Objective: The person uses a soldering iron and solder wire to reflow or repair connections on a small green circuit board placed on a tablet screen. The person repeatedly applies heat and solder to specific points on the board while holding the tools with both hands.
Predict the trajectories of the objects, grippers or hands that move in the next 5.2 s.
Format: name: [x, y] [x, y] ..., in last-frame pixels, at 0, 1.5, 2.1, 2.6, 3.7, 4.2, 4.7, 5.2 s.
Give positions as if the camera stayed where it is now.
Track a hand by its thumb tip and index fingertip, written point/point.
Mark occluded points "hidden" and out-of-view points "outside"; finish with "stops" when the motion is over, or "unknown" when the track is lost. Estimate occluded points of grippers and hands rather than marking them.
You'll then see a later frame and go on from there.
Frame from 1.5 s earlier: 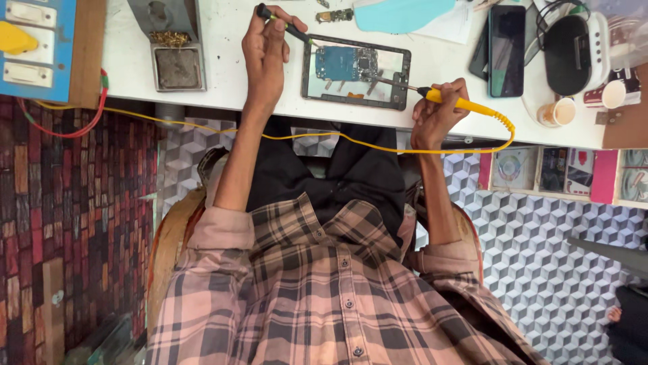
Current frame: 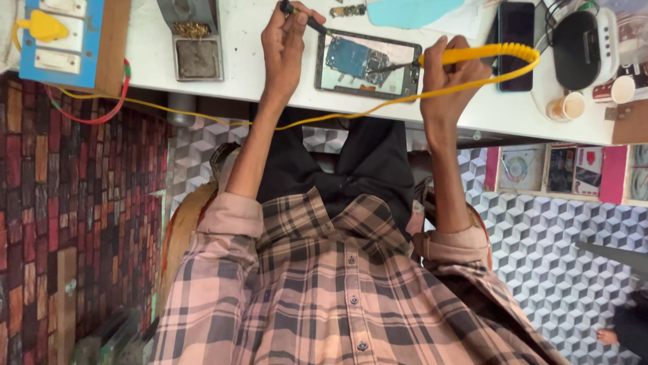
yellow soldering iron: [437, 59] [459, 93] [449, 94] [448, 93] [444, 65] [436, 60] [437, 52] [442, 36]
left hand: [302, 20]/[313, 21] [296, 14]/[307, 14] [297, 5]/[306, 8] [294, 7]/[304, 10] [299, 16]/[310, 17] [295, 11]/[305, 8] [287, 7]/[299, 3] [300, 12]/[308, 14]
right hand: [437, 36]/[442, 74] [469, 79]/[457, 89] [462, 80]/[451, 89] [462, 79]/[446, 89] [438, 49]/[448, 75] [425, 45]/[436, 73] [429, 33]/[436, 61] [428, 22]/[431, 50]

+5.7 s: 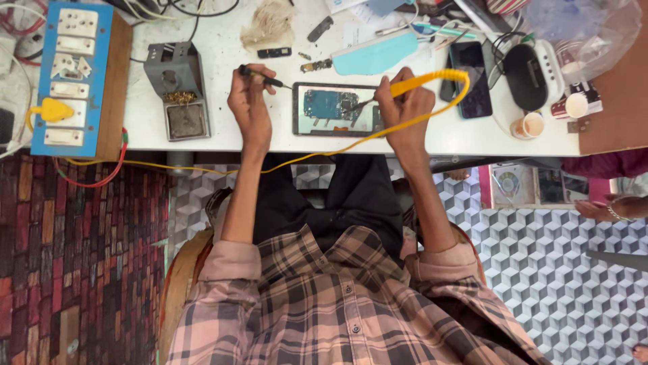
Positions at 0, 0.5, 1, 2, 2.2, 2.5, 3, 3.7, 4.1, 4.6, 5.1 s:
yellow soldering iron: [397, 89] [404, 102] [402, 103] [410, 114] [414, 121] [412, 119] [411, 120] [388, 98] [389, 95] [392, 86] [380, 84]
black and green screwdriver: [266, 79] [277, 82] [275, 84] [277, 86] [275, 86] [273, 82] [273, 82] [276, 89] [283, 88] [293, 86] [283, 100]
left hand: [258, 74]/[265, 71] [267, 75]/[276, 75] [267, 77]/[278, 79] [272, 79]/[280, 82] [270, 79]/[278, 81] [271, 78]/[278, 80] [267, 78]/[275, 81] [273, 84]/[280, 84] [282, 83]/[287, 82] [287, 109]/[298, 106] [362, 94]/[364, 58]
right hand: [381, 79]/[390, 97] [387, 91]/[397, 110] [387, 90]/[398, 112] [419, 98]/[410, 115] [428, 106]/[415, 119] [423, 107]/[412, 119] [422, 107]/[415, 121] [370, 83]/[385, 104] [369, 85]/[391, 104] [373, 77]/[391, 97] [358, 84]/[380, 89]

